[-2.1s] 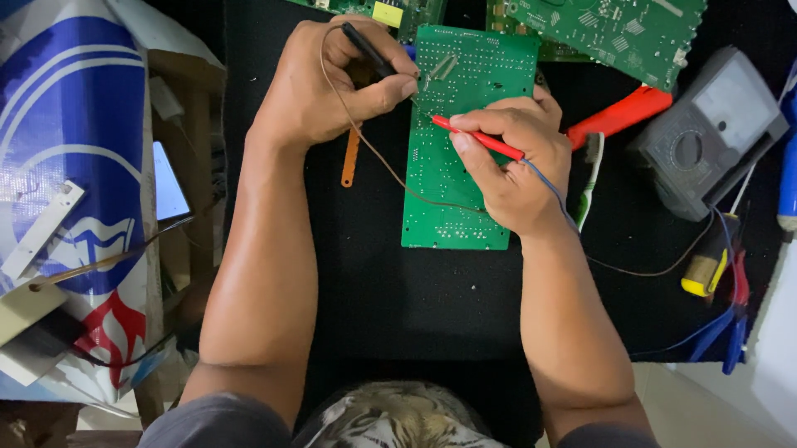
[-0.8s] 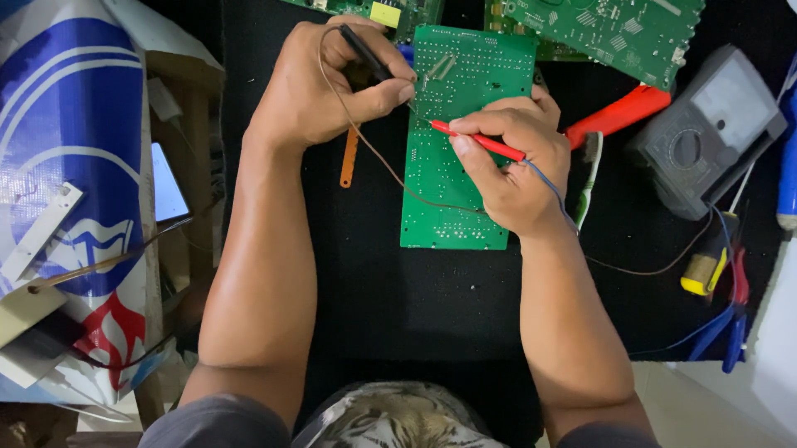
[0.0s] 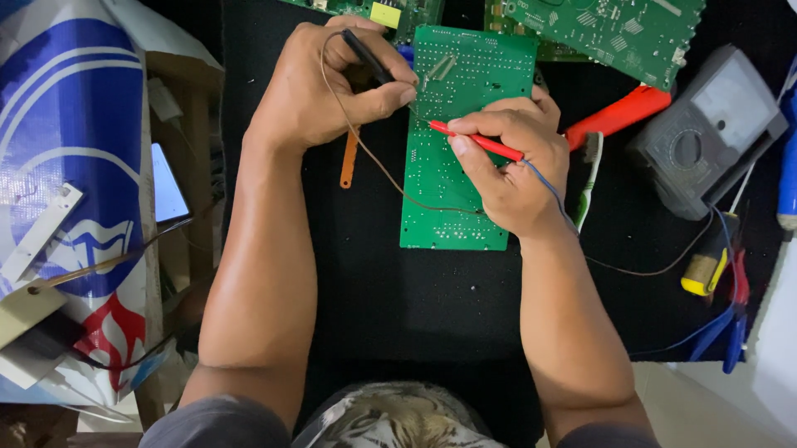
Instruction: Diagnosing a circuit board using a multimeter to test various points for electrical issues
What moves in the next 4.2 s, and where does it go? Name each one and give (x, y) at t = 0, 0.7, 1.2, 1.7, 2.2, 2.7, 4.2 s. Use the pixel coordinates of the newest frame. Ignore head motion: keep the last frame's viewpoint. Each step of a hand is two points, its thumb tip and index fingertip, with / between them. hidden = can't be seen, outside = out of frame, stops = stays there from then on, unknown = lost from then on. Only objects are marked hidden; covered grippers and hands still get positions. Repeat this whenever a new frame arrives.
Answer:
left hand: (413, 92)/(397, 77) (413, 97)/(398, 81) (413, 96)/(392, 70) (414, 105)/(395, 108) (416, 108)/(402, 103) (411, 104)/(396, 94) (422, 107)/(409, 104)

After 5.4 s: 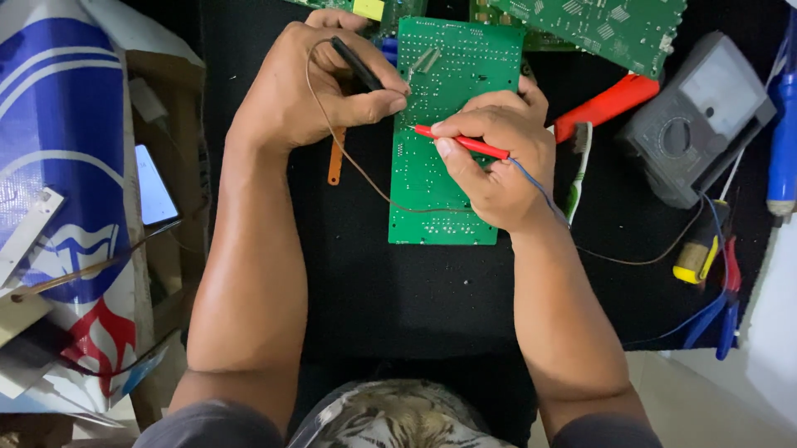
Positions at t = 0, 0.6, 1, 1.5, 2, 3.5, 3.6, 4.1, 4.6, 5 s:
left hand: (405, 100)/(395, 92) (399, 103)/(390, 94) (398, 97)/(383, 92) (399, 101)/(395, 95) (408, 105)/(402, 93) (406, 105)/(396, 100) (403, 105)/(395, 102) (400, 103)/(394, 99) (401, 106)/(392, 61) (399, 103)/(394, 97)

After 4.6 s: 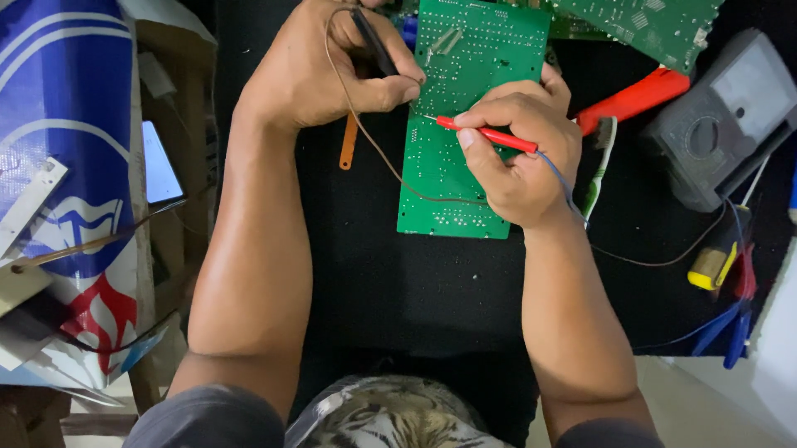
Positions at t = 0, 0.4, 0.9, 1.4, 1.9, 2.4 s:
black multimeter probe: (376, 44) (373, 42) (383, 50) (385, 57) stops
left hand: (418, 90)/(411, 41) (415, 87)/(411, 80) (417, 90)/(414, 81) (416, 86)/(421, 76) (417, 86)/(420, 81) (415, 84)/(414, 81)

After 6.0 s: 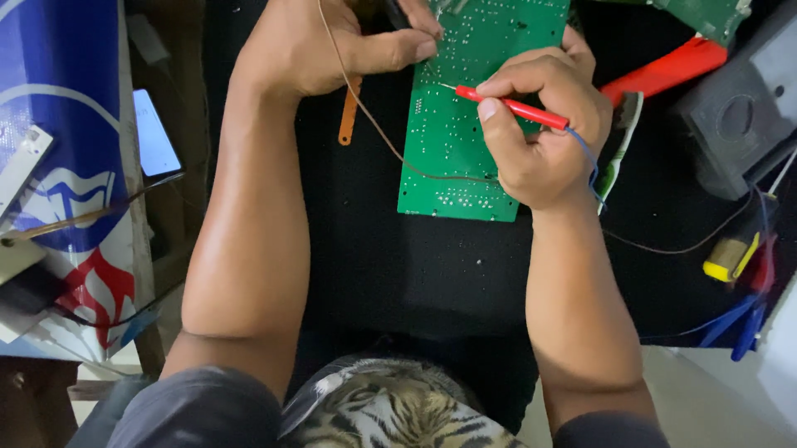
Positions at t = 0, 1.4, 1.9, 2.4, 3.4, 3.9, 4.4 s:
black multimeter probe: (397, 15) (390, 6) (393, 8) (393, 7) outside outside (390, 5)
left hand: (435, 42)/(428, 34) (429, 30)/(422, 23) (425, 29)/(420, 20) (426, 26)/(420, 19) (430, 27)/(419, 19) (430, 28)/(418, 20) (433, 44)/(424, 32)

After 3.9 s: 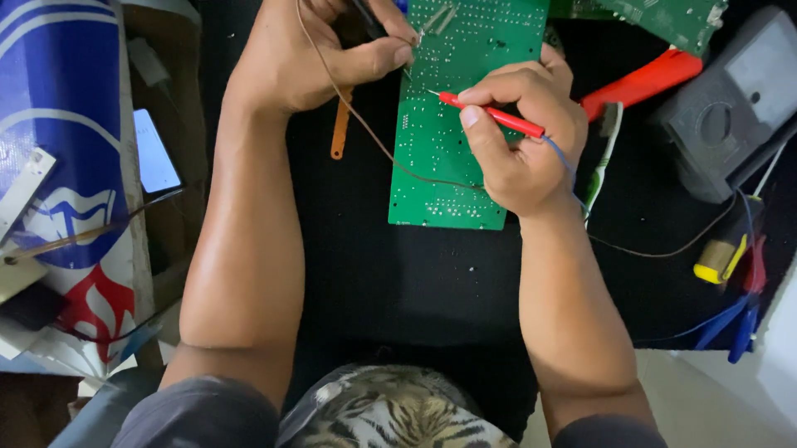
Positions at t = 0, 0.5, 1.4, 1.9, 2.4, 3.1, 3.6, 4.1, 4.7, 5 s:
red multimeter probe: (492, 115) (495, 118) (493, 116) (499, 118) (495, 121) (489, 130) stops
black multimeter probe: (370, 20) (374, 27) (375, 29) (371, 24) (371, 28) (378, 38) (376, 35) (373, 31) (355, 31) (356, 28)
left hand: (414, 47)/(402, 40) (417, 61)/(408, 50) (421, 70)/(418, 58) (416, 61)/(409, 48) (420, 79)/(413, 64) (421, 80)/(416, 66) (421, 80)/(416, 64) (421, 76)/(415, 65) (410, 81)/(396, 69) (413, 79)/(397, 68)
right hand: (467, 107)/(469, 107) (467, 110)/(473, 114) (467, 105)/(471, 112) (472, 110)/(475, 113) (467, 114)/(472, 119) (459, 128)/(463, 129) (456, 128)/(458, 129) (457, 127)/(461, 126) (463, 124)/(463, 135) (465, 126)/(465, 132)

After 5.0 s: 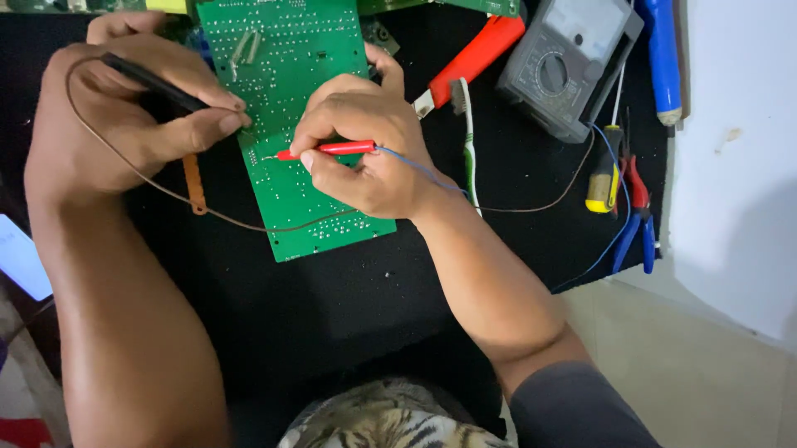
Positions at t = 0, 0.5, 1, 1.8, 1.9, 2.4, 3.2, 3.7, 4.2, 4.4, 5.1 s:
red multimeter probe: (329, 149) (328, 152) (333, 143) (330, 142) (329, 141) (331, 141) (325, 144) (336, 138) (368, 112) (365, 107) (344, 126)
black multimeter probe: (157, 83) (155, 85) (179, 89) (184, 98) (188, 100) (190, 99) (175, 100) (183, 95) (192, 90) (181, 85) (185, 76)
rectangular green circuit board with solder points: (308, 126) (308, 126) (308, 126) (308, 126) (308, 126) (308, 126) (308, 126) (308, 126) (312, 114) stops
left hand: (246, 116)/(224, 110) (243, 113)/(227, 107) (249, 119)/(236, 107) (258, 138)/(245, 124) (258, 135)/(246, 123) (258, 131)/(250, 119) (254, 129)/(241, 121) unknown
right hand: (304, 153)/(304, 159) (301, 156)/(301, 160) (304, 146)/(310, 148) (300, 143)/(304, 143) (300, 142)/(303, 144) (302, 141)/(307, 144) (295, 144)/(296, 146) (308, 138)/(314, 139) (342, 109)/(347, 103) (341, 104)/(344, 100) (314, 124)/(320, 127)

